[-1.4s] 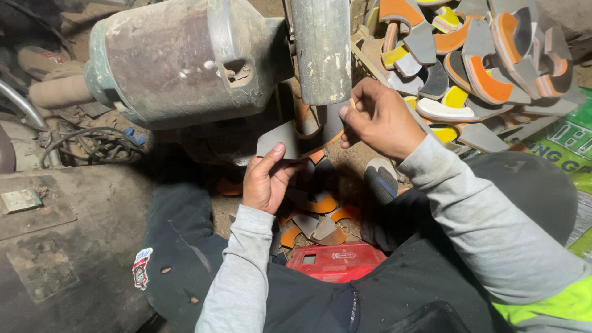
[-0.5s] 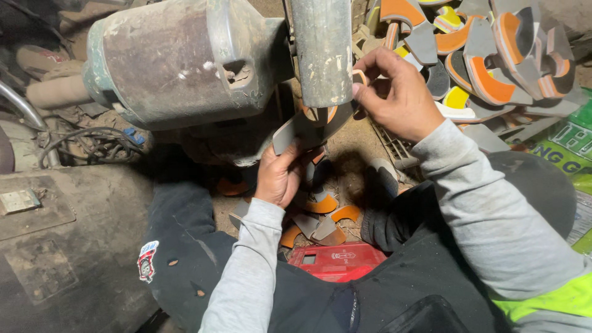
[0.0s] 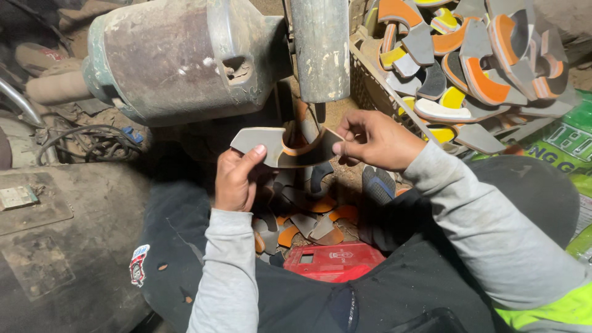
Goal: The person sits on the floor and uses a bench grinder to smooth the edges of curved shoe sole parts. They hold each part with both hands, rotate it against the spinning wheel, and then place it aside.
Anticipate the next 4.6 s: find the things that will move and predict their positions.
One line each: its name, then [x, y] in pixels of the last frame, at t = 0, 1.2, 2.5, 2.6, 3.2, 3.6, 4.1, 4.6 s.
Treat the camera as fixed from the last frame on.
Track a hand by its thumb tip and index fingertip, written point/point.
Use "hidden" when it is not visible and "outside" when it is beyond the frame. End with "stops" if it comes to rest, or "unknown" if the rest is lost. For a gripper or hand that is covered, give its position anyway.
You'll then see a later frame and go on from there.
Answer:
curved gray, black and orange sole piece: [290, 156] [298, 152] [320, 127] [320, 128] [318, 128] [310, 138] [320, 132] [311, 133]
left hand: [264, 151]/[274, 142] [267, 145]/[281, 143] [300, 138]/[315, 132] [299, 138]/[315, 132] [294, 138]/[309, 130] [285, 145]/[294, 141] [293, 140]/[302, 128] [285, 138]/[297, 135]
right hand: [337, 146]/[343, 139] [339, 134]/[347, 130] [350, 74]/[361, 74] [351, 74]/[362, 74] [350, 77]/[359, 78] [339, 96]/[350, 96] [356, 96]/[363, 96] [347, 89]/[355, 95]

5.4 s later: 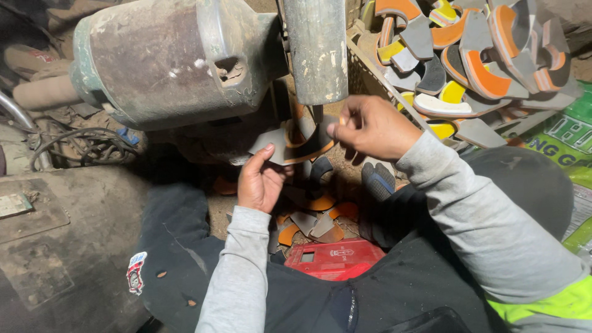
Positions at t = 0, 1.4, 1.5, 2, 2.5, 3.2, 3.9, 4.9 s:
curved gray, black and orange sole piece: [296, 152] [305, 138] [303, 139] [300, 145] [293, 156] [301, 147] [302, 149] [299, 153]
left hand: [268, 145]/[275, 143] [286, 142]/[299, 140] [284, 143]/[296, 141] [276, 147]/[281, 143] [273, 160]/[274, 146] [280, 145]/[287, 140] [287, 158]/[284, 144] [280, 158]/[281, 145]
right hand: [332, 130]/[349, 131] [343, 88]/[353, 93] [340, 93]/[351, 98] [333, 113]/[349, 115] [336, 153]/[341, 145] [337, 115]/[348, 116] [349, 140]/[351, 130] [342, 133]/[345, 123]

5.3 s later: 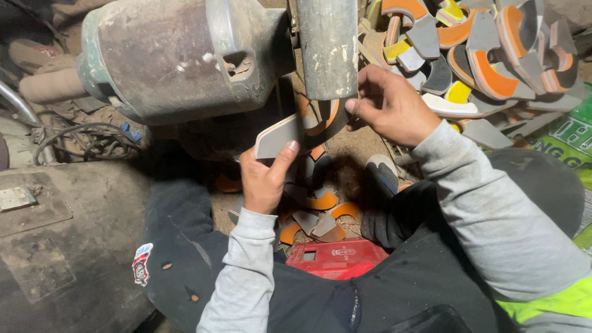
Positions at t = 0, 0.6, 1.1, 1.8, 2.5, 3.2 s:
curved gray, black and orange sole piece: [309, 136] [318, 157] [326, 153] [320, 126] [322, 120] [305, 140]
left hand: [294, 145]/[293, 135] [308, 185]/[302, 164] [319, 173]/[309, 160] [294, 138]/[307, 132] [301, 136]/[317, 128] [283, 144]/[297, 139]
right hand: [349, 106]/[350, 96] [354, 135]/[346, 115] [361, 123]/[354, 106] [356, 89]/[360, 103] [352, 73]/[360, 89] [336, 106]/[342, 114]

